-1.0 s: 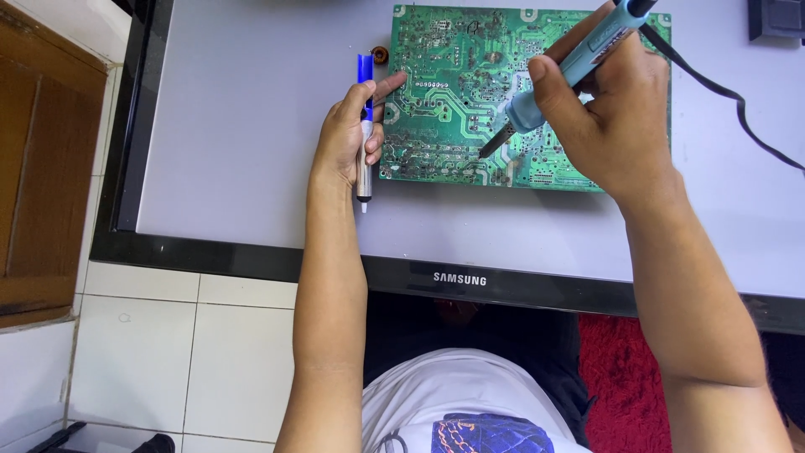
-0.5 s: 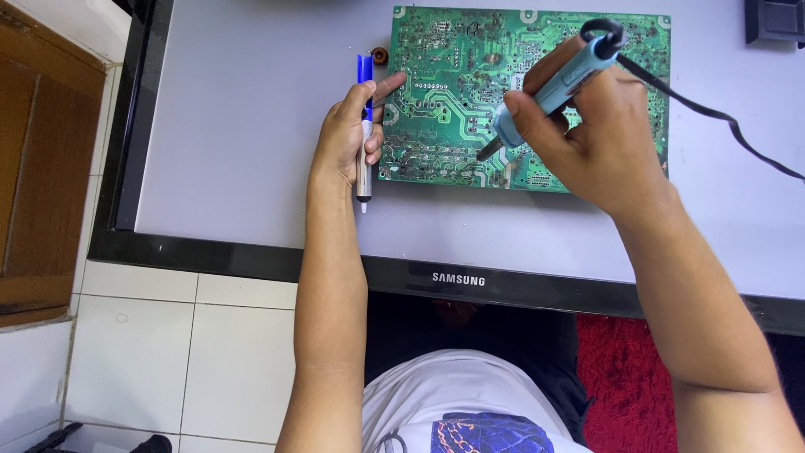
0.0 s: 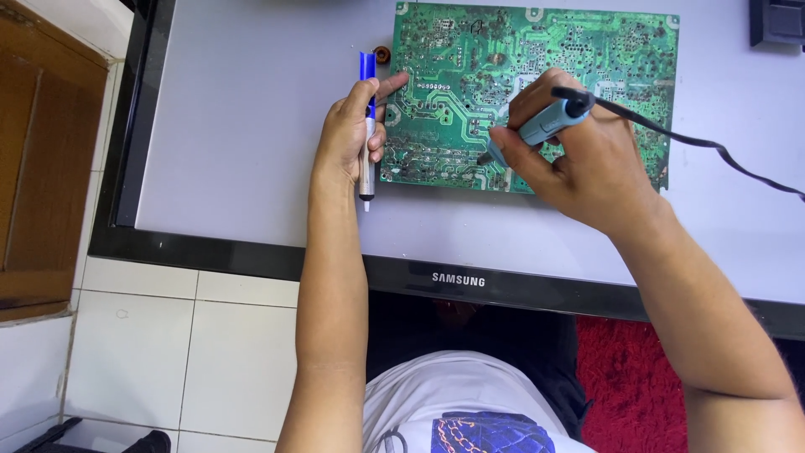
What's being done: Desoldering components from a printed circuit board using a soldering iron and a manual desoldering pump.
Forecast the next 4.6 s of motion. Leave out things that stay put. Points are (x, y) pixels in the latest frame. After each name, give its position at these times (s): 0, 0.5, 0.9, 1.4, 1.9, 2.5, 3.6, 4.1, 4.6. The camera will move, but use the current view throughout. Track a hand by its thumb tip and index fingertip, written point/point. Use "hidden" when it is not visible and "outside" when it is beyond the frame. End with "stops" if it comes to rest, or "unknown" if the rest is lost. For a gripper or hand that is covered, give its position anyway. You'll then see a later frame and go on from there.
light blue soldering iron: (538, 128) (539, 131) (535, 145) (527, 162) (540, 143) (612, 82) (630, 120) (624, 117) (616, 117)
blue and silver desoldering pump: (367, 128) (368, 128) (369, 128) (369, 127) (369, 128) (369, 124) (353, 107) (369, 101) (368, 98)
left hand: (373, 81)/(404, 76) (374, 79)/(404, 76) (374, 80)/(405, 77) (372, 80)/(404, 77) (372, 80)/(405, 80) (372, 77)/(404, 75) (312, 87)/(364, 120) (357, 71)/(395, 113) (381, 93)/(400, 96)
right hand: (498, 134)/(518, 125) (501, 136)/(521, 126) (499, 148)/(521, 133) (484, 158)/(509, 153) (501, 144)/(521, 135) (624, 45)/(635, 54) (642, 97)/(651, 100) (631, 94)/(646, 93) (633, 79)/(649, 90)

